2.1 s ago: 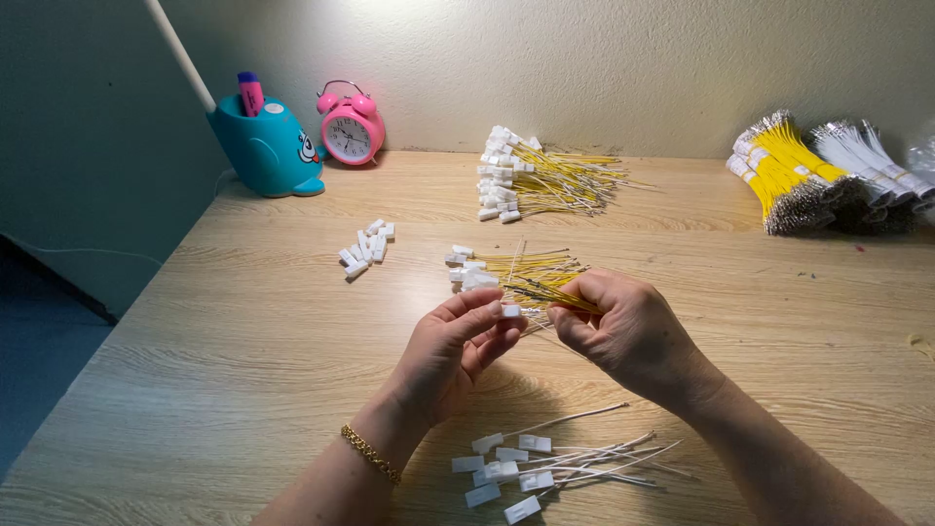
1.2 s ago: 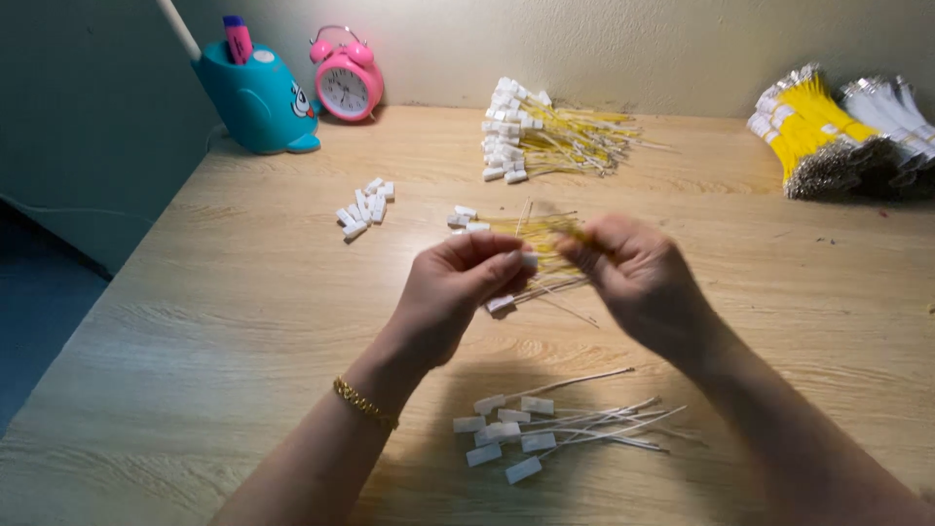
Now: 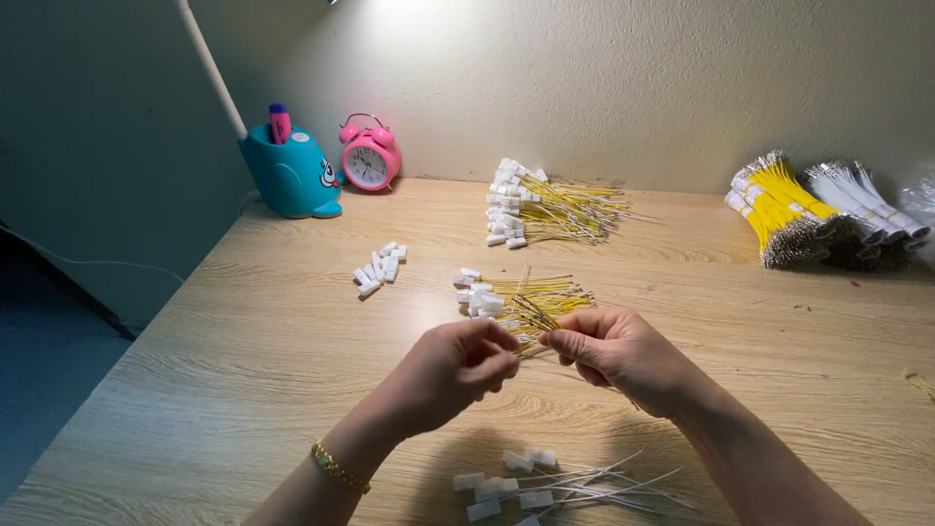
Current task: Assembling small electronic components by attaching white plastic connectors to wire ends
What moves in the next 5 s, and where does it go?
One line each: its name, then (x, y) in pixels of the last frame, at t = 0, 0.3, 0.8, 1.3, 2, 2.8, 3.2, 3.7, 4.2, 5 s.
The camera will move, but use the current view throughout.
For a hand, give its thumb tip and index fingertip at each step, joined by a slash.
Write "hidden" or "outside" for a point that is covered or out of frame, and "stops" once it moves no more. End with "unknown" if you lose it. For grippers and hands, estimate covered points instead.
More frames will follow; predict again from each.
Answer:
bunch of yellow wires: (546, 320) (543, 328) (555, 319) (573, 314) (578, 318) (573, 324) (564, 325) (564, 324) (570, 292) (601, 277)
white connector with wire: (514, 354) (526, 346) (528, 348) (519, 343) (515, 336) (519, 337) (526, 341) (525, 338) (526, 317) hidden
left hand: (514, 365)/(518, 365) (530, 336)/(532, 335) (526, 336)/(530, 339) (522, 330)/(526, 333) (507, 324)/(519, 320) (511, 325)/(518, 324) (517, 328)/(523, 326) (517, 326)/(523, 326) (525, 311)/(525, 304) (551, 460)/(542, 471)
right hand: (546, 336)/(562, 361) (547, 345)/(547, 355) (544, 339)/(549, 342) (538, 333)/(544, 332) (559, 337)/(558, 342) (560, 338)/(560, 346) (555, 343)/(553, 351) (551, 340)/(549, 348) (560, 303)/(559, 317) (594, 290)/(596, 308)

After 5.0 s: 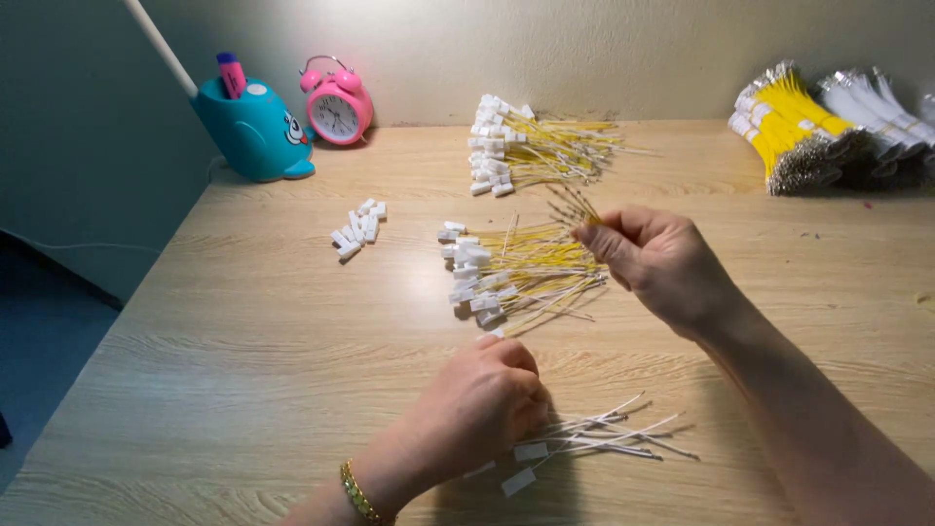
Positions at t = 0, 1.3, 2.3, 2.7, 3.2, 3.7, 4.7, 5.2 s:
bunch of yellow wires: (587, 218) (569, 263) (570, 268) (554, 270) (547, 276) (560, 245) (544, 275) (541, 279)
white connector with wire: hidden (517, 293) (514, 290) (515, 289) (521, 293) (507, 272) hidden hidden
white connector with wire: (507, 411) (507, 411) (507, 411) (507, 411) (507, 411) (507, 411) (511, 330) (508, 305)
left hand: (542, 411)/(533, 422) (514, 282)/(519, 282) (508, 278)/(515, 275) (511, 280)/(513, 276) (515, 286)/(518, 280) (511, 266)/(508, 256) (513, 338)/(519, 318) (507, 293)/(511, 293)
right hand: (580, 233)/(583, 253) (551, 284)/(550, 289) (563, 290)/(562, 298) (552, 281)/(553, 291) (543, 290)/(544, 295) (550, 255)/(548, 269) (546, 279)/(548, 293) (533, 300)/(531, 300)

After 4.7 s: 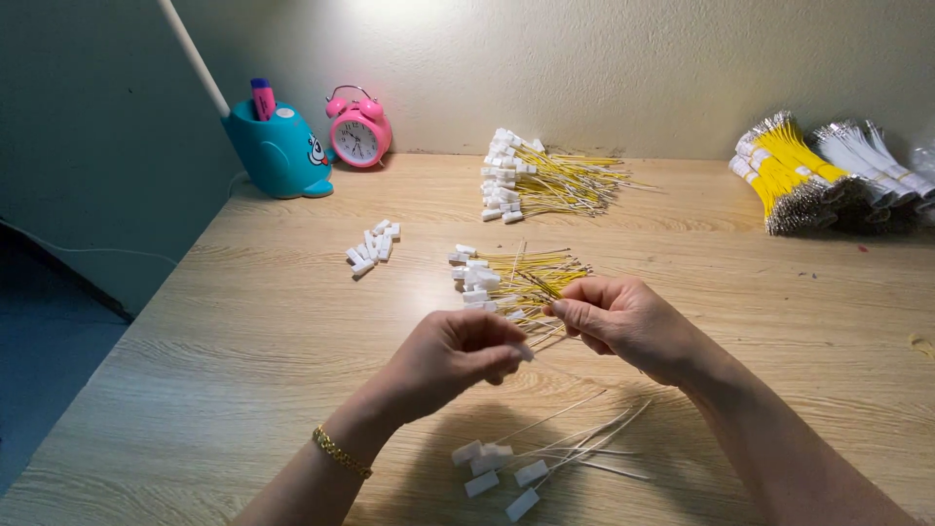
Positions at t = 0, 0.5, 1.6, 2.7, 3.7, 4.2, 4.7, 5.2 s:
bunch of yellow wires: (554, 300) (551, 303) (571, 298) (568, 297) (569, 297) (563, 298) (552, 304) (588, 259)
white connector with wire: (522, 351) (519, 326) (516, 313) (510, 310) (511, 312) (516, 313) (521, 320) (508, 282)
left hand: (522, 359)/(528, 340) (518, 316)/(521, 316) (507, 308)/(511, 303) (500, 304)/(505, 301) (502, 305)/(508, 302) (504, 308)/(509, 303) (512, 314)/(516, 310) (511, 281)/(510, 270)
right hand: (556, 304)/(557, 317) (542, 324)/(540, 323) (555, 309)/(561, 321) (552, 310)/(560, 317) (554, 309)/(561, 317) (549, 311)/(556, 320) (543, 320)/(545, 322) (574, 262)/(571, 270)

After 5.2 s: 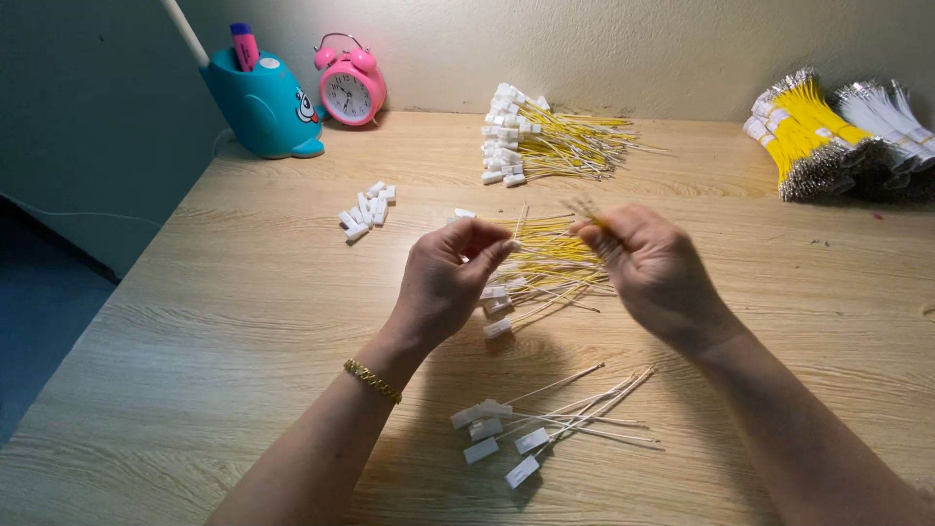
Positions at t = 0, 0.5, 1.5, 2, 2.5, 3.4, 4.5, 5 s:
bunch of yellow wires: (596, 221) (592, 214) (542, 274) (546, 262) (559, 257) (578, 261) (550, 269) (628, 201)
white connector with wire: (495, 409) (506, 367) (526, 291) (530, 291) (520, 280) (517, 274) (527, 282) hidden
left hand: (513, 244)/(512, 233) (510, 414)/(508, 389) (525, 282)/(525, 276) (529, 280)/(530, 279) (514, 274)/(520, 271) (509, 276)/(512, 260) (519, 280)/(520, 268) (490, 269)/(496, 244)
right hand: (581, 224)/(577, 232) (586, 235)/(588, 246) (549, 286)/(541, 295) (548, 280)/(543, 292) (562, 275)/(558, 282) (566, 275)/(563, 277) (546, 278)/(544, 284) (602, 214)/(596, 221)

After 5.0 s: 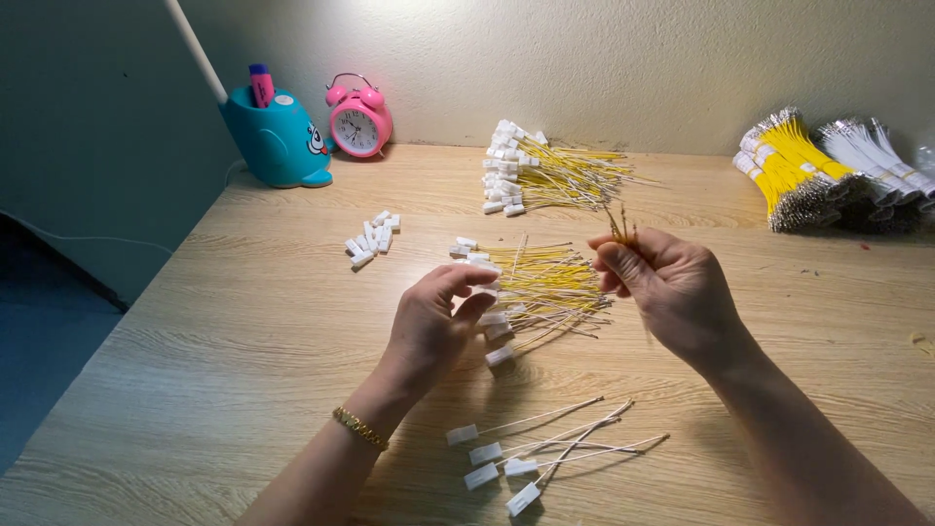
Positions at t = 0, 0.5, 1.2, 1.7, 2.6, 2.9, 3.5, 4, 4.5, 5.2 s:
bunch of yellow wires: (624, 237) (564, 274) (567, 289) (554, 307) (550, 312) (543, 309) (606, 246) (544, 293) (546, 294) (539, 301)
white connector with wire: (462, 434) (468, 433) (488, 325) (510, 312) (522, 319) (523, 318) (488, 279) hidden hidden hidden
white connector with wire: (485, 453) (485, 453) (485, 453) (485, 453) (485, 453) (485, 453) (485, 453) (491, 459) (505, 452) (522, 325)
left hand: (493, 299)/(500, 275) (461, 445)/(463, 417) (503, 310)/(505, 296) (505, 316)/(512, 297) (511, 314)/(520, 305) (514, 312)/(521, 305) (494, 300)/(490, 265) (490, 467)/(491, 466) (503, 459)/(518, 444) (524, 314)/(522, 308)
right hand: (599, 248)/(594, 254) (555, 297)/(557, 307) (568, 310)/(562, 309) (554, 320)/(556, 320) (550, 323)/(552, 324) (544, 322)/(542, 321) (606, 268)/(597, 250) (556, 300)/(551, 313) (554, 303)/(556, 322) (554, 308)/(553, 322)

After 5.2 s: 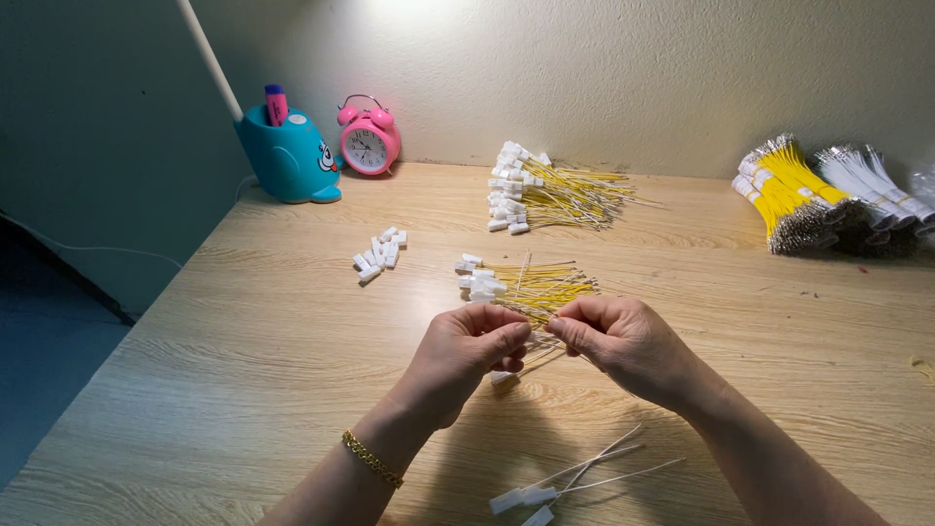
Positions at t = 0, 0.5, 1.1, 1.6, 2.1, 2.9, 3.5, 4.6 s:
bunch of yellow wires: (542, 316) (547, 306) (561, 311) (575, 313) (556, 317) (633, 244) (553, 308) (553, 311)
white connector with wire: (505, 501) (505, 501) (505, 501) (505, 501) (505, 501) (505, 501) (512, 467) (527, 331)
left hand: (528, 329)/(526, 322) (531, 331)/(529, 329) (512, 321)/(521, 314) (511, 322)/(520, 314) (513, 319)/(518, 316) (497, 279)/(495, 261) (498, 476)/(500, 468) (516, 319)/(526, 316)
right hand: (557, 323)/(556, 336) (557, 315)/(556, 329) (560, 325)/(562, 333) (563, 324)/(561, 328) (554, 329)/(552, 326) (623, 259)/(619, 249) (563, 320)/(558, 320) (563, 325)/(555, 323)

